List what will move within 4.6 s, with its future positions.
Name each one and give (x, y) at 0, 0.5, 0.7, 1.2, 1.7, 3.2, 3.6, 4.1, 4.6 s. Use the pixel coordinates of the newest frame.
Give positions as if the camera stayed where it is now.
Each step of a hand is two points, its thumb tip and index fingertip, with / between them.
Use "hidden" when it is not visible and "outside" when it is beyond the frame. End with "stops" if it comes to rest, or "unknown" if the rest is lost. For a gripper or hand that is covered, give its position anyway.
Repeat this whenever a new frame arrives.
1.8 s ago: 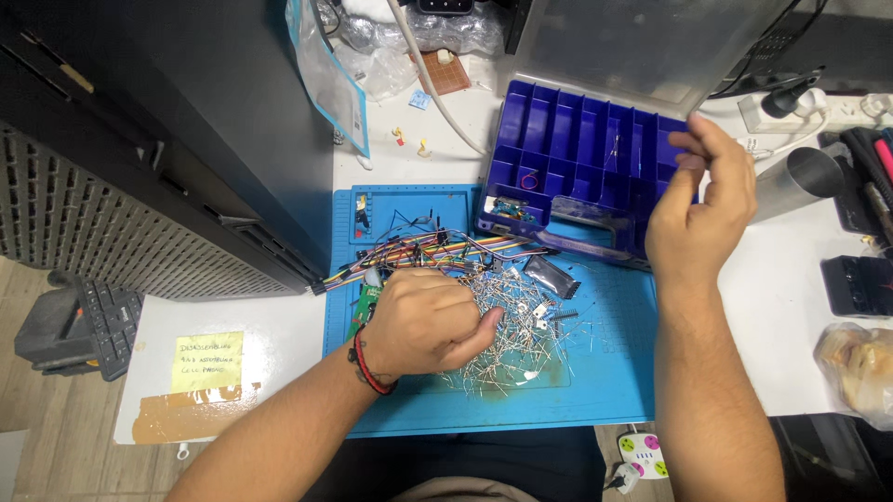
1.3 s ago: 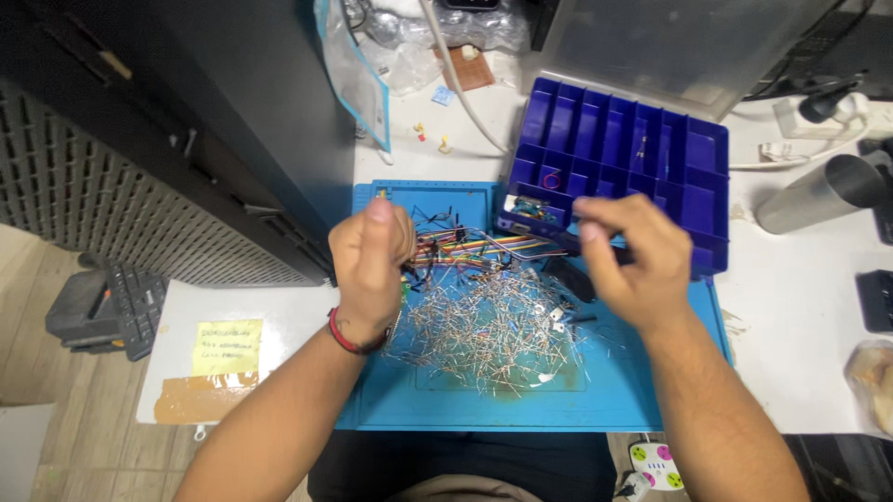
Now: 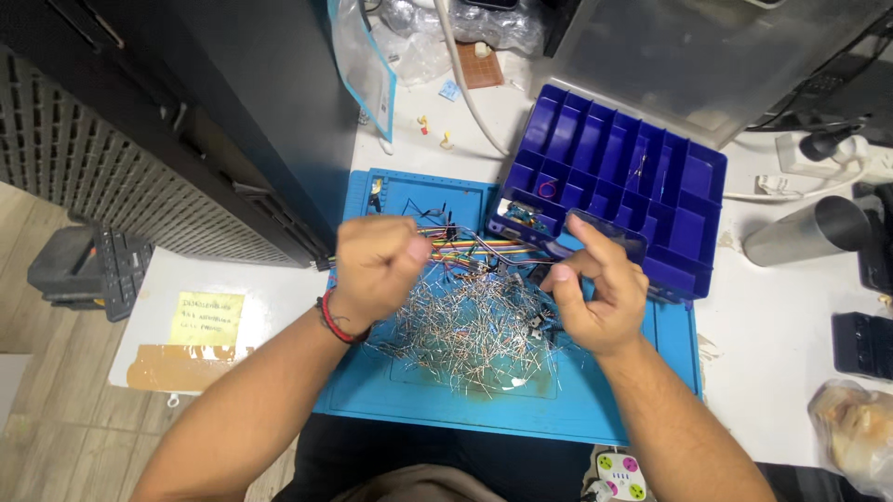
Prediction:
left hand: (429, 232)/(399, 279) (441, 248)/(396, 280) (436, 254)/(390, 275) (434, 275)/(413, 269) (391, 308)/(346, 311) (519, 105)/(537, 96) (518, 124)/(538, 126) (549, 186)/(545, 183) (453, 260)/(470, 266)
right hand: (554, 264)/(568, 218) (508, 277)/(556, 317) (487, 308)/(545, 326) (478, 297)/(531, 314) (479, 300)/(530, 322) (481, 304)/(536, 323) (483, 305)/(539, 325) (483, 303)/(493, 300) (463, 334)/(473, 323)

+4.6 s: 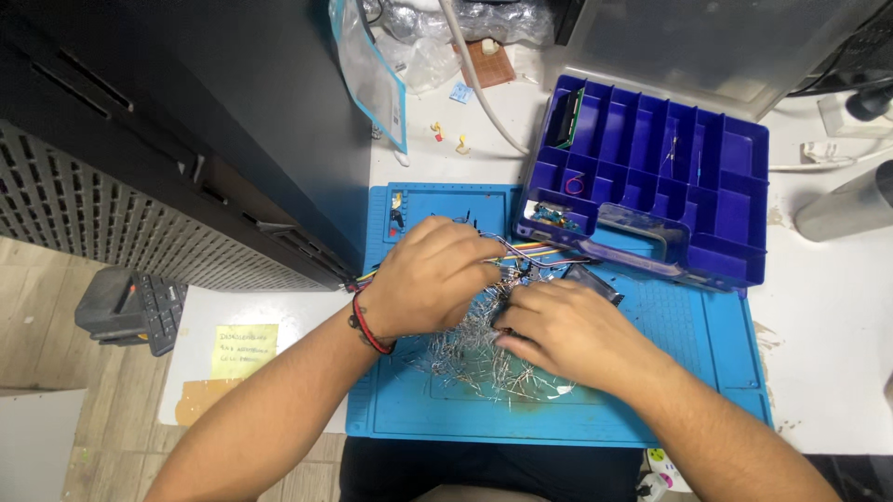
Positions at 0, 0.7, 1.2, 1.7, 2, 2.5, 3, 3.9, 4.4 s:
left hand: (482, 269)/(501, 273) (461, 252)/(481, 267) (465, 251)/(483, 266) (474, 263)/(492, 269) (514, 300)/(516, 276) (513, 281)/(522, 276) (514, 277)/(513, 237) (506, 291)/(506, 236) (502, 292)/(510, 246)
right hand: (497, 342)/(507, 329) (481, 315)/(482, 308) (488, 320)/(482, 306) (503, 298)/(497, 297) (535, 277)/(530, 278) (531, 288)/(547, 264) (532, 271)/(535, 271) (518, 285)/(519, 284) (518, 286)/(513, 289)

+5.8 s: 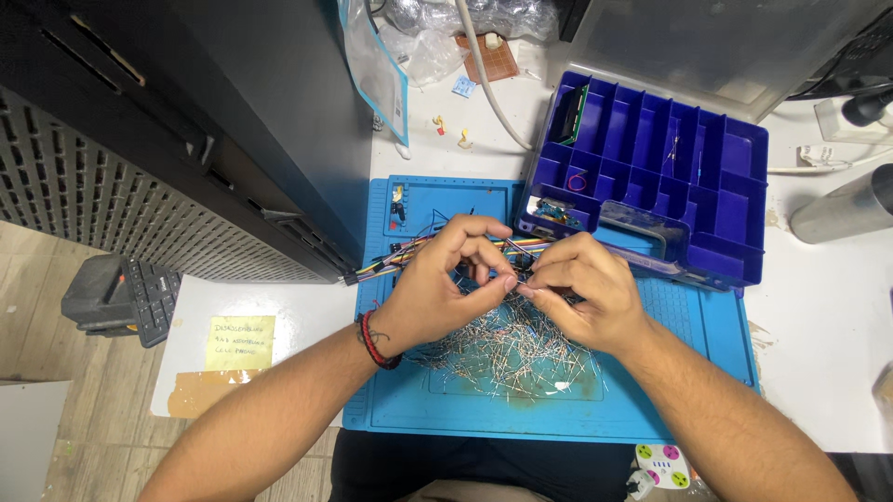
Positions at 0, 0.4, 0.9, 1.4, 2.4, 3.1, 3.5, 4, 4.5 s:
thin metal wire lead: (519, 283) (519, 281) (523, 280) (527, 280) (516, 278) (521, 277) (515, 274) (522, 269) (524, 262)
left hand: (510, 281)/(511, 234) (503, 275)/(504, 225) (513, 281)/(506, 237) (512, 280)/(505, 235) (511, 274)/(500, 232) (514, 278)/(512, 242) (507, 273)/(518, 251) (512, 273)/(517, 266) (506, 262)/(509, 256)
right hand: (521, 280)/(525, 285) (525, 280)/(529, 286) (525, 278)/(534, 280) (532, 281)/(543, 284) (519, 279)/(520, 279) (523, 277)/(527, 273) (526, 269)/(520, 270) (532, 263)/(527, 267) (545, 254)/(540, 262)

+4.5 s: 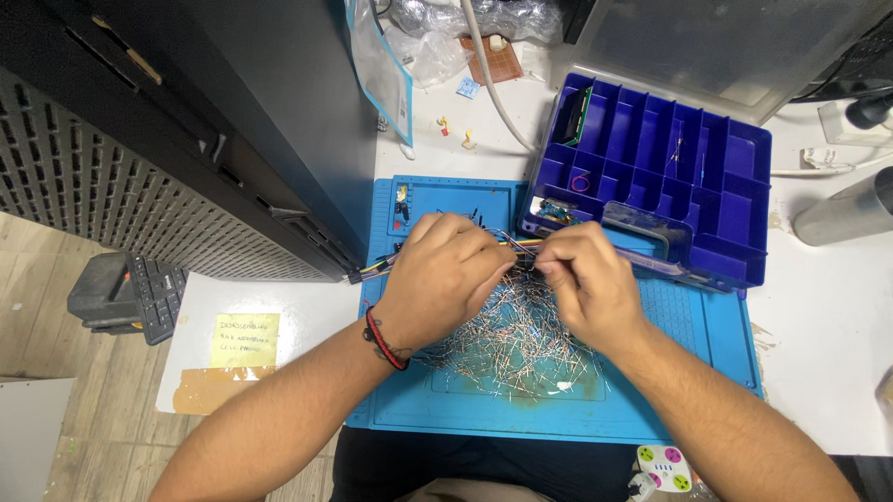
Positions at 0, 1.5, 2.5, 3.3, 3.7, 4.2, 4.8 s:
thin metal wire lead: (526, 261) (524, 266) (527, 264) (521, 275) (517, 278) (696, 140) hidden
left hand: (508, 261)/(512, 255) (512, 268)/(521, 265) (513, 274)/(522, 265) (514, 279)/(528, 273) (518, 289)/(531, 274) (505, 260)/(514, 249) (478, 232)/(485, 214)
right hand: (548, 253)/(542, 261) (533, 263)/(526, 264) (535, 264)/(530, 258) (513, 293)/(531, 237) (507, 301)/(526, 243) (675, 170)/(727, 100) (650, 174)/(676, 144)

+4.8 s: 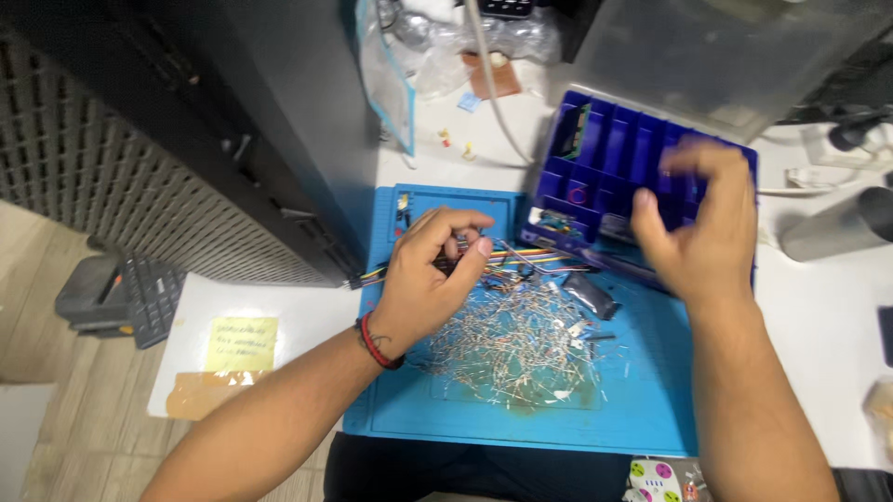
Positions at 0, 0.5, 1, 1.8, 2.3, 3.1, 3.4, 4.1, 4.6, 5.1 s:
thin metal wire lead: hidden hidden (506, 280) (526, 280) (529, 284) (530, 289) (529, 295) (526, 304) (534, 297) (532, 287)
left hand: (484, 242)/(491, 225) (451, 220)/(449, 204) (484, 249)/(491, 238) (517, 274)/(524, 272) (518, 278)/(521, 280) (520, 286)/(533, 278) (524, 288)/(535, 284) (524, 294)/(529, 289) (521, 287)/(526, 285) (520, 286)/(531, 280)
right hand: (649, 193)/(674, 166) (490, 323)/(471, 310) (519, 284)/(511, 283) (522, 287)/(536, 276) (536, 281)/(535, 284) (526, 288)/(532, 288) (524, 295)/(532, 296) (521, 300)/(530, 304) (532, 295)/(536, 301) (528, 288)/(531, 283)

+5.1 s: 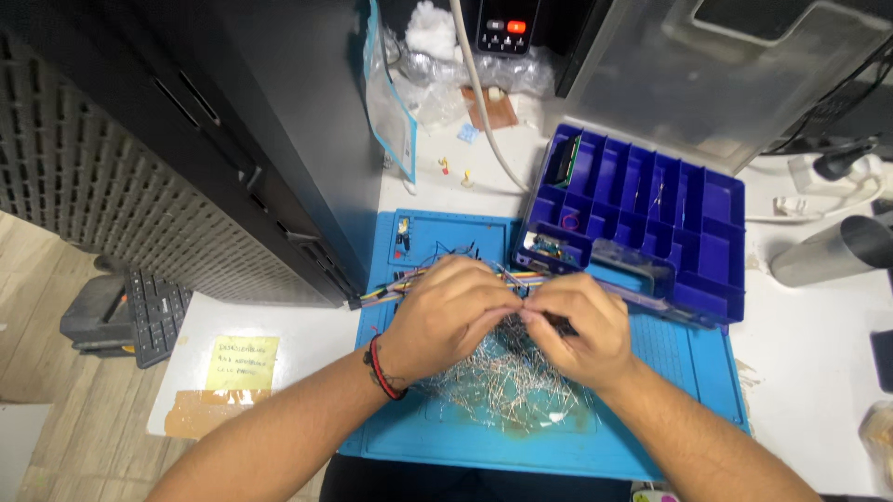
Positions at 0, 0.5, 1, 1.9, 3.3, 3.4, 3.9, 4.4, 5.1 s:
left hand: (511, 306)/(521, 300) (519, 323)/(521, 292) (518, 305)/(520, 300) (509, 299)/(515, 298) (514, 307)/(516, 305) (514, 307)/(515, 306) (513, 302)/(519, 299) (514, 305)/(523, 300) (513, 300)/(517, 269)
right hand: (519, 309)/(522, 303) (523, 293)/(519, 290) (512, 307)/(515, 300) (527, 300)/(527, 303) (520, 313)/(527, 315) (520, 314)/(526, 316) (527, 304)/(529, 307) (530, 304)/(526, 307) (555, 276)/(558, 280)

